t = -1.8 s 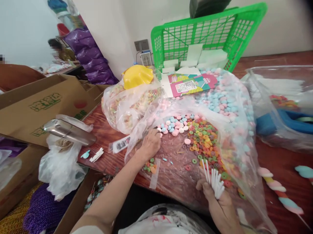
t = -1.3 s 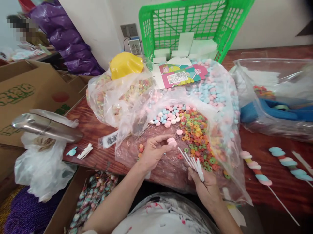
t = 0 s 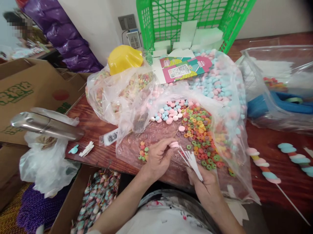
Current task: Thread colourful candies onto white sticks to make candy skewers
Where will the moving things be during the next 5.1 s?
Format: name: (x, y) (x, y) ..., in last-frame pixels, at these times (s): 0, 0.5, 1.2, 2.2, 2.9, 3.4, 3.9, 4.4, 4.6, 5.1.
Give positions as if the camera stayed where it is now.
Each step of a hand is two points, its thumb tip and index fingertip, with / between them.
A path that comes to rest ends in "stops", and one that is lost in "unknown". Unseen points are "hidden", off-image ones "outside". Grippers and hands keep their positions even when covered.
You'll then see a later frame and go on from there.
bundle of white sticks: (194, 164) (205, 177) (238, 174) (199, 174) (197, 171) (199, 166) (197, 169) (207, 169) (207, 170) (230, 168)
candy skewer: (182, 157) (188, 167) (217, 160) (191, 164) (189, 164) (186, 162) (184, 161) (194, 159) (196, 161) (213, 157)
pink marshmallow: (174, 145) (192, 152) (217, 161) (191, 164) (189, 165) (186, 162) (184, 161) (193, 160) (195, 163) (214, 158)
left hand: (175, 149)/(178, 142) (183, 158)/(192, 151) (192, 139)/(193, 139) (184, 146)/(180, 145) (179, 155)/(185, 154) (176, 154)/(180, 149) (179, 150)/(170, 131) (187, 150)/(189, 142) (198, 156)/(200, 155) (171, 121)/(171, 122)
right hand: (188, 170)/(183, 174) (190, 178)/(191, 192) (217, 168)/(214, 175) (204, 178)/(195, 178) (198, 175)/(188, 173) (190, 170)/(184, 169) (188, 170)/(189, 183) (195, 170)/(190, 175) (196, 170)/(189, 168) (213, 167)/(210, 170)

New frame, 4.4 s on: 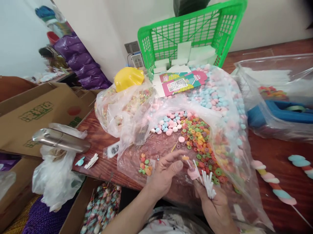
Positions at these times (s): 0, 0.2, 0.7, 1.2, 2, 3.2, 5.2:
bundle of white sticks: (208, 184) (208, 185) (235, 184) (227, 189) (216, 187) (181, 196) hidden
candy skewer: (193, 173) (195, 176) (216, 171) (210, 174) (204, 175) (170, 185) hidden
pink marshmallow: (194, 174) (195, 177) (217, 173) (211, 176) (205, 176) (172, 186) hidden
pink marshmallow: (181, 139) (181, 139) (181, 139) (183, 139) (174, 157) (165, 165) hidden
left hand: (183, 164)/(186, 154) (195, 169)/(197, 169) (171, 133)/(172, 133) (185, 139)/(185, 143) (176, 156)/(175, 150) (162, 170)/(170, 166) (182, 177)/(191, 177)
right hand: (196, 185)/(191, 190) (197, 185)/(190, 183) (216, 183)/(213, 185) (215, 189)/(214, 197) (212, 188)/(206, 189) (178, 197)/(172, 204) unknown

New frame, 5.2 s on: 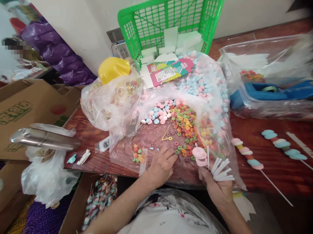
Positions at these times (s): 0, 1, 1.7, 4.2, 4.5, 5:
bundle of white sticks: hidden (180, 172) (183, 174) hidden (209, 166) (189, 162)
candy skewer: hidden (172, 159) (173, 160) hidden (191, 157) (178, 156)
pink marshmallow: hidden (179, 162) (181, 163) hidden (191, 161) (180, 160)
pink marshmallow: hidden (172, 157) (173, 158) hidden (191, 155) (177, 154)
blue and pink marshmallow: hidden hidden hidden (162, 121) (164, 122) (161, 129)
left hand: (171, 160)/(179, 159) (160, 154)/(162, 151) (163, 154)/(165, 152) (159, 122)/(163, 124) (161, 125)/(165, 123) (164, 134)/(163, 126)

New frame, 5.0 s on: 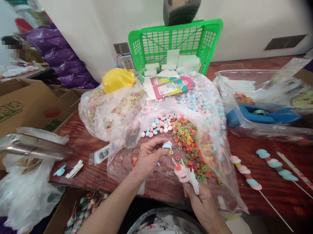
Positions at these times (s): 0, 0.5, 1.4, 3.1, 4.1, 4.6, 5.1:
bundle of white sticks: (194, 181) (189, 184) (187, 187) (194, 186) (190, 190) (285, 189) (220, 173)
candy skewer: (181, 173) (178, 175) (174, 181) (180, 173) (171, 176) (257, 165) (259, 164)
pink marshmallow: (184, 178) (181, 182) (177, 188) (183, 179) (175, 183) (267, 177) (268, 176)
pink marshmallow: (180, 171) (177, 175) (173, 179) (179, 172) (171, 175) (258, 166) (259, 165)
blue and pink marshmallow: (167, 145) (164, 158) (160, 157) (174, 164) (168, 166) (249, 154) (251, 154)
left hand: (171, 150)/(169, 142) (164, 164)/(163, 154) (160, 162)/(158, 153) (170, 167)/(176, 159) (168, 158)/(172, 166) (184, 165)/(189, 156) (152, 136)/(156, 137)
right hand: (185, 183)/(189, 198) (182, 188)/(182, 198) (178, 191)/(181, 208) (182, 185)/(178, 190) (178, 189)/(176, 203) (252, 190)/(244, 191) unknown

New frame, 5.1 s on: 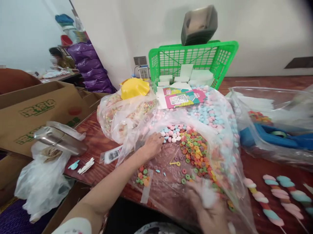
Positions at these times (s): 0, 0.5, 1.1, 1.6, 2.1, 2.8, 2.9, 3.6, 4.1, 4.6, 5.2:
bundle of white sticks: (233, 194) (188, 175) (208, 189) (204, 186) (202, 172) (195, 175) (196, 175) (209, 183) (225, 180) (220, 182) (198, 185)
candy skewer: hidden hidden (184, 179) (182, 178) (183, 166) (180, 170) (181, 170) (190, 174) (205, 171) (201, 173) (186, 177)
blue marshmallow: hidden (172, 154) (175, 161) (177, 163) (184, 167) (180, 171) (181, 170) (189, 175) (205, 173) (201, 176) (187, 180)
blue marshmallow: hidden hidden (156, 152) (156, 152) (156, 152) (171, 153) (174, 154) (192, 163) (205, 169) (201, 171) (185, 176)
left hand: (161, 144)/(165, 145) (173, 153)/(174, 153) (176, 164)/(178, 161) (176, 167)/(180, 163) (182, 170)/(188, 166) (173, 154)/(173, 150) (175, 155)/(176, 152) (188, 172)/(195, 165) (199, 148)/(202, 146) (191, 156)/(194, 160) (180, 159)/(176, 153)

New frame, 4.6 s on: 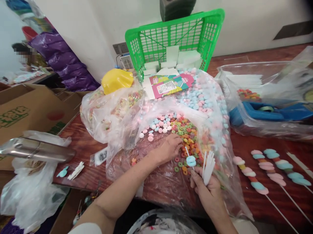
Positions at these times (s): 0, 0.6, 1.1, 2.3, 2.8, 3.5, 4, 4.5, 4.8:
bundle of white sticks: (208, 167) (188, 172) (186, 173) (188, 168) (183, 173) (173, 175) (180, 175) (181, 171) (180, 172)
candy skewer: (191, 161) (176, 167) (174, 168) (174, 163) (171, 167) (166, 167) (166, 170) (171, 165) (168, 166)
blue marshmallow: (191, 163) (177, 170) (175, 171) (175, 165) (172, 170) (170, 171) (169, 172) (173, 169) (172, 169)
blue marshmallow: (191, 159) (176, 166) (174, 167) (174, 162) (170, 167) (169, 168) (167, 169) (171, 166) (170, 166)
orange candy ring: hidden (166, 152) (161, 156) (171, 159) (168, 163) (163, 165) (164, 166) (168, 162) (167, 163)
pink marshmallow: hidden hidden hidden hidden (147, 152) (156, 158) (160, 157) (164, 156) (163, 158)
left hand: (181, 145)/(184, 148) (166, 152)/(163, 145) (161, 158)/(157, 150) (153, 144)/(157, 144) (152, 152)/(155, 147) (157, 158)/(159, 153) (158, 166)/(164, 159) (155, 147)/(160, 147) (160, 154)/(162, 151)
right hand: (191, 172)/(190, 180) (178, 179)/(179, 189) (177, 180)/(178, 190) (176, 174)/(179, 186) (174, 179)/(177, 190) (175, 182)/(168, 183) (171, 182)/(172, 192) (175, 176)/(176, 186) (175, 177)/(177, 189)

